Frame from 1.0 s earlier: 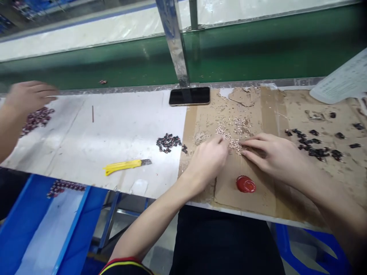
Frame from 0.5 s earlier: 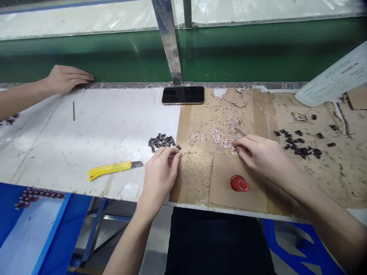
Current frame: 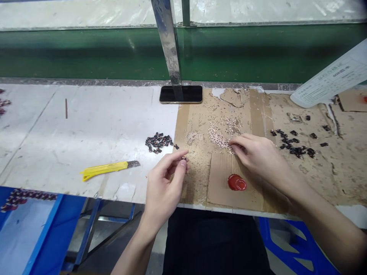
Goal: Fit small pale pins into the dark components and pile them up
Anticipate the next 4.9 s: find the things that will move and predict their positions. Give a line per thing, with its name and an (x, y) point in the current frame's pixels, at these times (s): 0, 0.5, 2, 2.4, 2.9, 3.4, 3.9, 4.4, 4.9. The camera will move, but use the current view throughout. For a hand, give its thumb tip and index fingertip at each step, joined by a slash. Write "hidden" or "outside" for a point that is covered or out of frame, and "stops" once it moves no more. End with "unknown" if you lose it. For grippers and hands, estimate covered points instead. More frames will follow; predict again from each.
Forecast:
cardboard square with red glue blob: (236, 182) (236, 182) (236, 195) (235, 192) (236, 178) stops
small dark component: (185, 158) (201, 158) hidden hidden hidden (267, 183) (262, 185) (253, 194) (223, 183)
small pale pin: hidden hidden (238, 156) (225, 149) (263, 132) (271, 181) (265, 184) (254, 196) (244, 182)
left hand: (185, 160)/(189, 152) (197, 159)/(205, 156) (219, 179)/(224, 179) (217, 177)/(223, 177) (218, 163)/(225, 164) (258, 183)/(265, 180) (257, 186)/(266, 189) (259, 198)/(257, 203) (228, 189)/(226, 183)
right hand: (234, 145)/(230, 147) (215, 136)/(209, 125) (242, 153)/(240, 155) (227, 149)/(224, 150) (261, 134)/(260, 131) (269, 184)/(269, 176) (259, 193)/(264, 181) (255, 198)/(256, 199) (251, 184)/(248, 182)

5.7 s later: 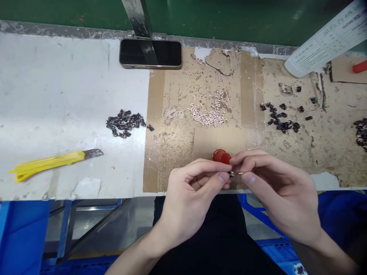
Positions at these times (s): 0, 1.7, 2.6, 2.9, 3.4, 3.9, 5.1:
small dark component: hidden (148, 128) hidden hidden (230, 159) (231, 176) (231, 169)
small pale pin: hidden hidden (234, 114) (243, 141) (233, 162) (234, 178) (243, 168)
left hand: (229, 173)/(237, 172) (145, 129)/(149, 119) (186, 144)/(194, 141) (234, 151)/(246, 147) (230, 156)/(235, 167) (236, 176)/(236, 187) (231, 170)/(228, 167)
right hand: (240, 173)/(241, 179) (239, 121)/(237, 114) (235, 115)/(234, 111) (244, 145)/(245, 136) (232, 163)/(234, 164) (236, 176)/(230, 179) (244, 166)/(243, 171)

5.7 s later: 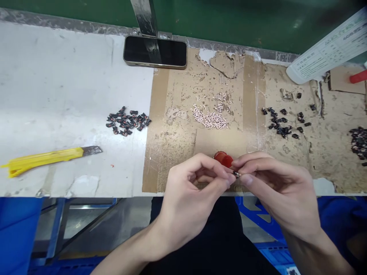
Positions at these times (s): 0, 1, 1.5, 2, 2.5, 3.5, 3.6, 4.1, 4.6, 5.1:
small dark component: (236, 174) (280, 136) hidden hidden hidden hidden hidden hidden hidden hidden
small dark component: hidden hidden (123, 109) (168, 125) (244, 154) (219, 170) (218, 171) (195, 161) (235, 176) (238, 180)
small pale pin: hidden hidden hidden (228, 112) (249, 151) (241, 181) (240, 172) (230, 165) (242, 176) (241, 181)
left hand: (234, 174)/(226, 179) (124, 108)/(130, 105) (121, 105)/(126, 102) (171, 126)/(179, 123) (239, 157)/(249, 156) (237, 184)/(232, 184) (223, 175)/(219, 173) (196, 162)/(200, 160) (232, 176)/(238, 172) (233, 181)/(240, 181)
right hand: (237, 176)/(239, 177) (293, 138)/(291, 138) (221, 120)/(216, 119) (229, 115)/(225, 115) (239, 163)/(255, 145) (240, 178)/(241, 182) (238, 173)/(239, 174) (234, 168)/(233, 167) (245, 175)/(243, 179) (239, 180)/(241, 182)

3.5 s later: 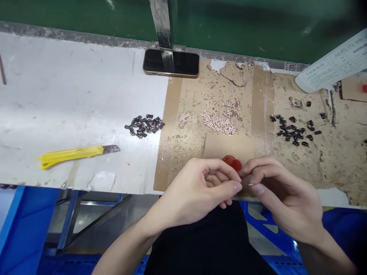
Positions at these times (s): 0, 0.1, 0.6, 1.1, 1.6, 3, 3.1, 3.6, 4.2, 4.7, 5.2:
small dark component: (230, 172) (228, 173) (206, 162) (244, 179) (248, 183) hidden hidden hidden hidden hidden hidden
small dark component: hidden hidden hidden hidden hidden hidden (141, 119) (163, 132) (257, 147) (239, 128) hidden
small pale pin: (251, 184) (249, 175) (239, 169) (252, 179) (251, 184) hidden hidden hidden hidden hidden hidden
small pale pin: hidden hidden hidden hidden hidden hidden hidden (229, 122) (259, 145) (244, 121) (254, 124)
left hand: (247, 186)/(242, 186) (234, 177)/(230, 175) (207, 163)/(211, 162) (242, 179)/(248, 175) (243, 183)/(250, 183) (141, 118)/(148, 119) (141, 117)/(148, 117) (162, 134)/(166, 128) (257, 148)/(269, 144) (237, 131)/(245, 127) (246, 130)/(256, 129)
right hand: (249, 182)/(250, 185) (247, 177)/(248, 178) (243, 172)/(242, 171) (254, 178)/(253, 181) (249, 182)/(251, 185) unknown

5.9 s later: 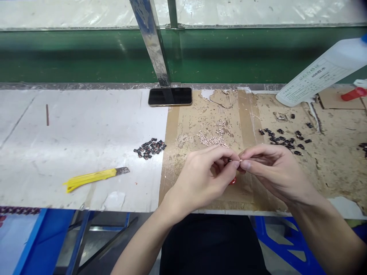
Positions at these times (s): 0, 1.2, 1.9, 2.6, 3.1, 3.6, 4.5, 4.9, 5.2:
small dark component: hidden (205, 176) (235, 188) (239, 190) hidden hidden hidden hidden hidden
small dark component: hidden hidden hidden hidden hidden (142, 153) (181, 158) hidden hidden
small pale pin: (240, 161) (233, 183) (241, 189) (242, 193) hidden hidden hidden hidden hidden
small pale pin: hidden hidden hidden hidden hidden hidden (220, 138) (242, 159) (241, 170)
left hand: (235, 163)/(243, 168) (203, 177)/(208, 173) (234, 190)/(239, 187) (246, 197)/(234, 189) (205, 175)/(207, 163) (136, 154)/(143, 151) (177, 161)/(185, 157) (236, 167)/(245, 163) (244, 175)/(248, 171)
right hand: (237, 168)/(241, 160) (237, 184)/(233, 183) (242, 188)/(241, 191) (240, 196)/(241, 191) unknown

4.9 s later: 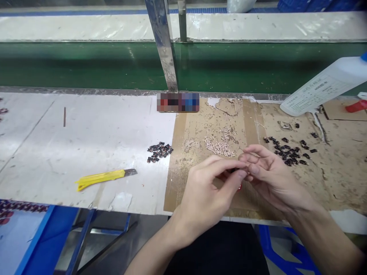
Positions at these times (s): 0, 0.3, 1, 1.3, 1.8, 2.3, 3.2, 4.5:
small dark component: hidden hidden hidden hidden (240, 188) (232, 190) (220, 193) (254, 206)
small pale pin: (248, 166) (248, 176) (248, 180) (248, 182) (248, 185) (256, 196) (239, 189) (252, 200)
left hand: (243, 173)/(251, 169) (251, 181)/(255, 177) (230, 176)/(244, 175) (231, 176)/(243, 177) (243, 185)/(247, 188) (256, 199)/(257, 198) (220, 194)/(216, 189) (246, 201)/(251, 200)
right hand: (245, 165)/(243, 152) (244, 175)/(247, 155) (242, 172)/(242, 147) (246, 175)/(246, 154) (246, 186)/(247, 186) (252, 192)/(251, 196) (243, 191)/(241, 189) (252, 200)/(251, 203)

